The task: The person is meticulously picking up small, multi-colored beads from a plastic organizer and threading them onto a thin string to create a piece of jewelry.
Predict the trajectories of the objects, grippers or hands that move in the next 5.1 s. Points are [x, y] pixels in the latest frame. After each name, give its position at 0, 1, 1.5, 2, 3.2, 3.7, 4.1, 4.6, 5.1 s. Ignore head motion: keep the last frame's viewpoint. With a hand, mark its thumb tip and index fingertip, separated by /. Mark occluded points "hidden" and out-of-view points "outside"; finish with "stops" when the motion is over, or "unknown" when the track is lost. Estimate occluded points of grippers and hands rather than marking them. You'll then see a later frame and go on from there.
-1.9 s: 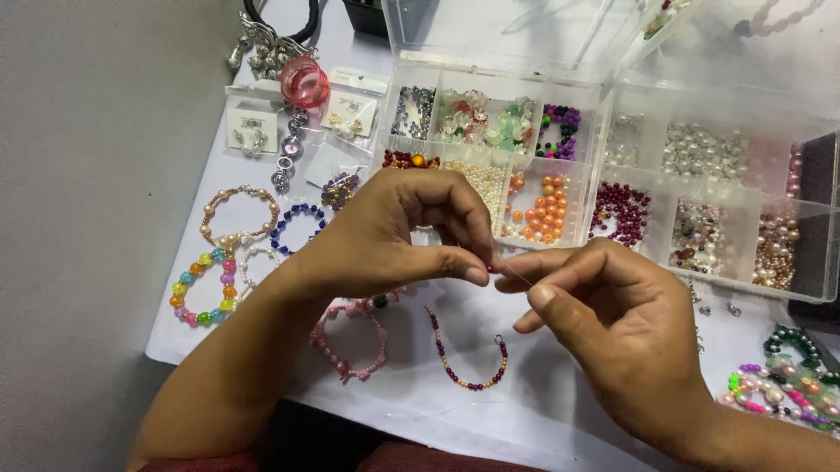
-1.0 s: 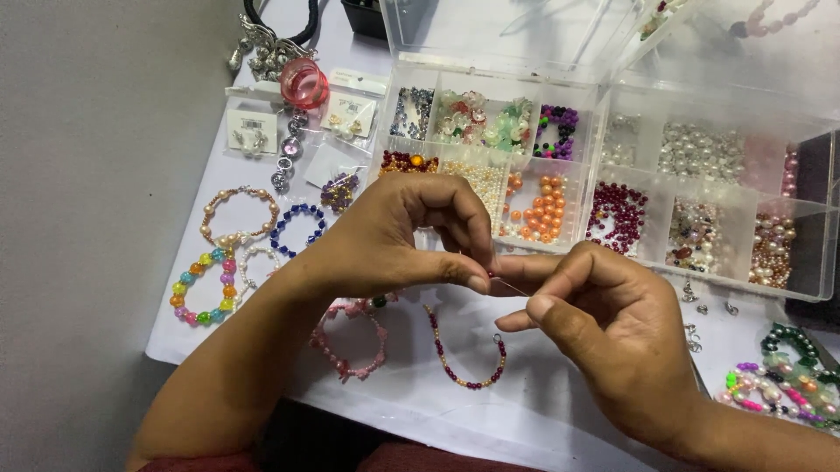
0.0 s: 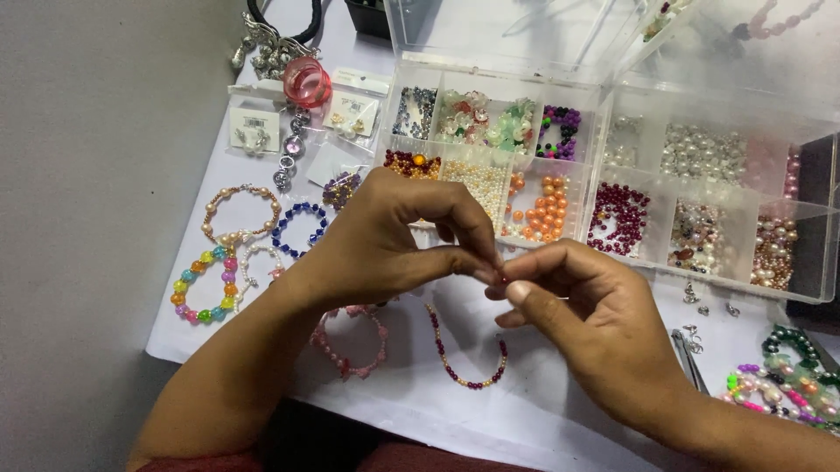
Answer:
small dark red bead: [503, 278] [513, 359] stops
left hand: [498, 277]/[492, 258] [406, 171]/[410, 171] [374, 147]/[394, 157] [384, 157]/[390, 166] [491, 273]/[499, 266] [489, 270]/[498, 267] [487, 271]/[496, 270] [520, 303]/[511, 248] [494, 267]/[508, 243]
right hand: [511, 289]/[504, 279] [511, 289]/[510, 292] [506, 295]/[507, 299] [501, 298]/[504, 301] [526, 294]/[529, 305] [525, 297]/[532, 309] [520, 296]/[529, 311] [542, 291]/[540, 299] [538, 323]/[542, 330]

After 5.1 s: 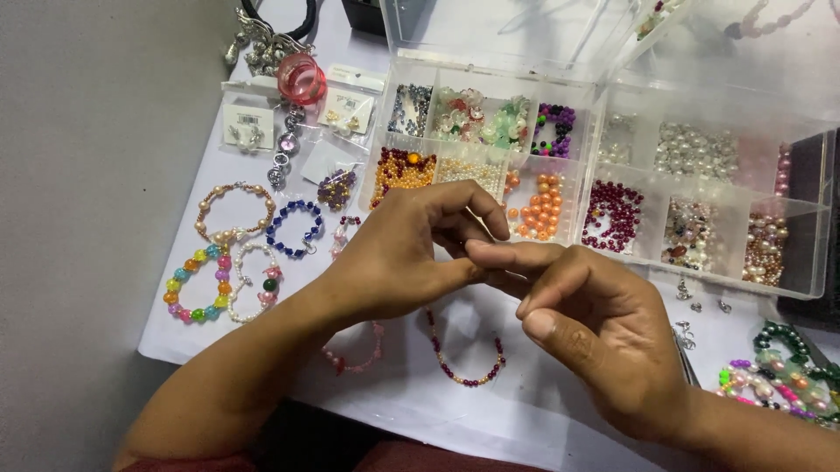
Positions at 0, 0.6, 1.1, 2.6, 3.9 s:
thin string with red and gold beads: [467, 383] [475, 383] [478, 382] [494, 376] [458, 380]
small dark red bead: hidden [522, 261] [526, 271] [555, 271] [508, 348]
left hand: [488, 263]/[502, 239] [514, 266]/[506, 225] [519, 274]/[504, 235] [525, 280]/[518, 271] [378, 140]/[395, 150]
right hand: [531, 317]/[536, 325] [564, 292]/[567, 303] [555, 299]/[565, 314] [526, 285]/[534, 298] [543, 271]/[546, 269]

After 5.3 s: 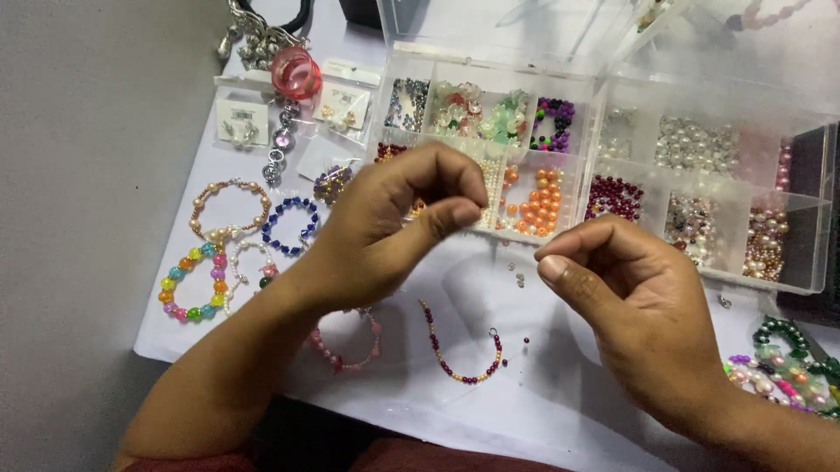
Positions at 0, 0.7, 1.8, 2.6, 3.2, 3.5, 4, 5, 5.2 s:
thin string with red and gold beads: [466, 380] [471, 382] [474, 383] [476, 383] [472, 392] [473, 386] [478, 381] [485, 378] [485, 377]
small dark red bead: hidden [506, 247] [517, 267] [512, 370] stops
left hand: [474, 211]/[477, 210] [507, 246]/[510, 245] [522, 276]/[512, 266] [522, 260]/[518, 277] [541, 277]/[522, 284] [529, 272]/[525, 271] [505, 272]/[499, 289] [547, 299]/[531, 271] [552, 300]/[536, 279]
right hand: [544, 263]/[548, 264] [553, 283]/[563, 289] [540, 283]/[546, 288] [533, 297]/[534, 291] [557, 308]/[557, 301] [615, 283]/[613, 291] [588, 301]/[591, 308] [582, 308]/[584, 316] [579, 310]/[582, 320]

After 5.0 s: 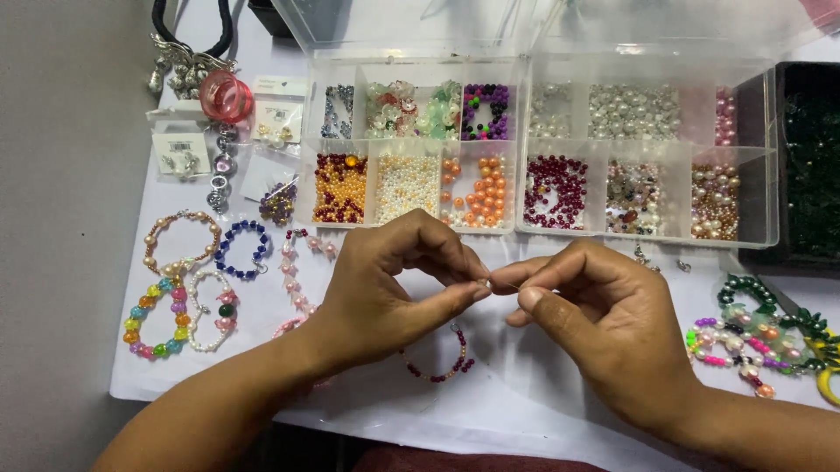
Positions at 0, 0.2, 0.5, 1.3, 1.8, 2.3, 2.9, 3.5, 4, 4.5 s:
small clear crystal bead: [487, 283] [484, 285] [484, 287] [489, 299] [490, 304] hidden hidden hidden hidden [533, 342]
left hand: [487, 291]/[464, 266] [490, 293]/[468, 274] [485, 292]/[468, 281] [491, 299]/[474, 291] [497, 306]/[473, 297] [488, 296]/[486, 288] [482, 296]/[485, 289] [474, 297]/[482, 291] [476, 262]/[466, 268] [444, 249]/[444, 270]
right hand: [525, 295]/[531, 303] [522, 298]/[529, 307] [517, 306]/[528, 315] [513, 307]/[522, 318] [502, 305]/[505, 311] [500, 297]/[505, 302] [498, 296]/[492, 288] [502, 293]/[499, 290] [517, 283]/[519, 278] [527, 278]/[529, 281]

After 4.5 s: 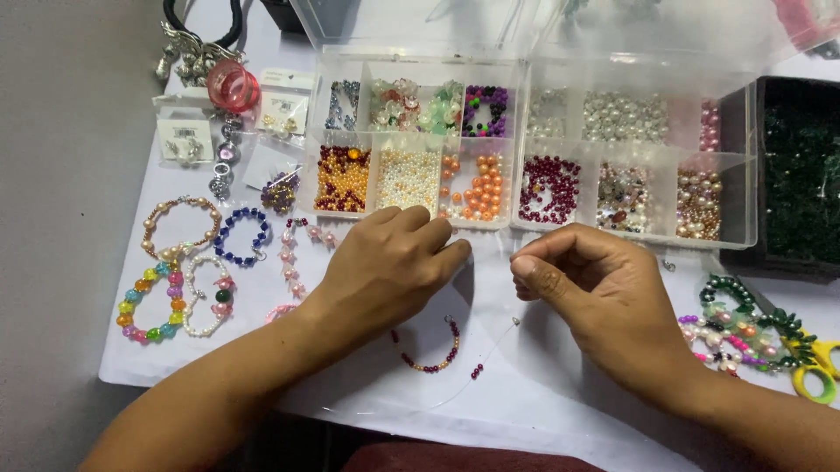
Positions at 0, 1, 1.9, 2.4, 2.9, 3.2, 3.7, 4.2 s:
small clear crystal bead: hidden [464, 261] [481, 270] [483, 276] hidden hidden hidden hidden
left hand: [438, 239]/[437, 260] [456, 242]/[440, 247] [469, 260]/[461, 245] [475, 268]/[462, 248] [482, 275]/[487, 264] [476, 260]/[476, 270] [482, 258]/[476, 268] [484, 260]/[478, 256]
right hand: [516, 267]/[518, 270] [512, 271]/[518, 276] [501, 288]/[501, 294] [496, 288]/[500, 295] [490, 284]/[489, 284] [493, 281]/[494, 286] [493, 289]/[492, 289] [500, 276]/[497, 274]

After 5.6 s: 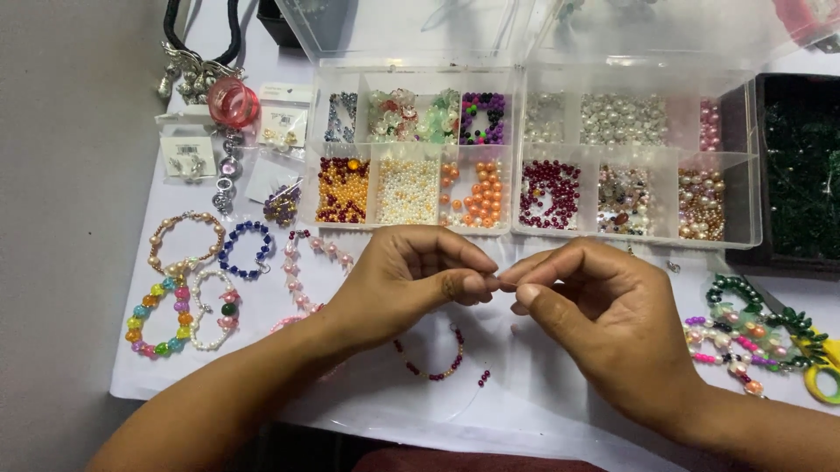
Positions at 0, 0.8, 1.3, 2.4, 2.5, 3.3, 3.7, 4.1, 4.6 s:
left hand: [486, 285]/[492, 268] [489, 303]/[495, 283] [487, 300]/[487, 280] [484, 296]/[488, 278] [484, 297]/[487, 278] [481, 293]/[484, 278] [479, 294]/[484, 283] [483, 300]/[485, 284] [488, 288]/[489, 270]
right hand: [522, 291]/[523, 296] [506, 298]/[511, 301] [510, 300]/[517, 301] [510, 301]/[518, 303] [509, 302]/[517, 303] [513, 302]/[521, 304] [510, 307]/[515, 310] [506, 307]/[513, 309] [515, 297]/[519, 298]

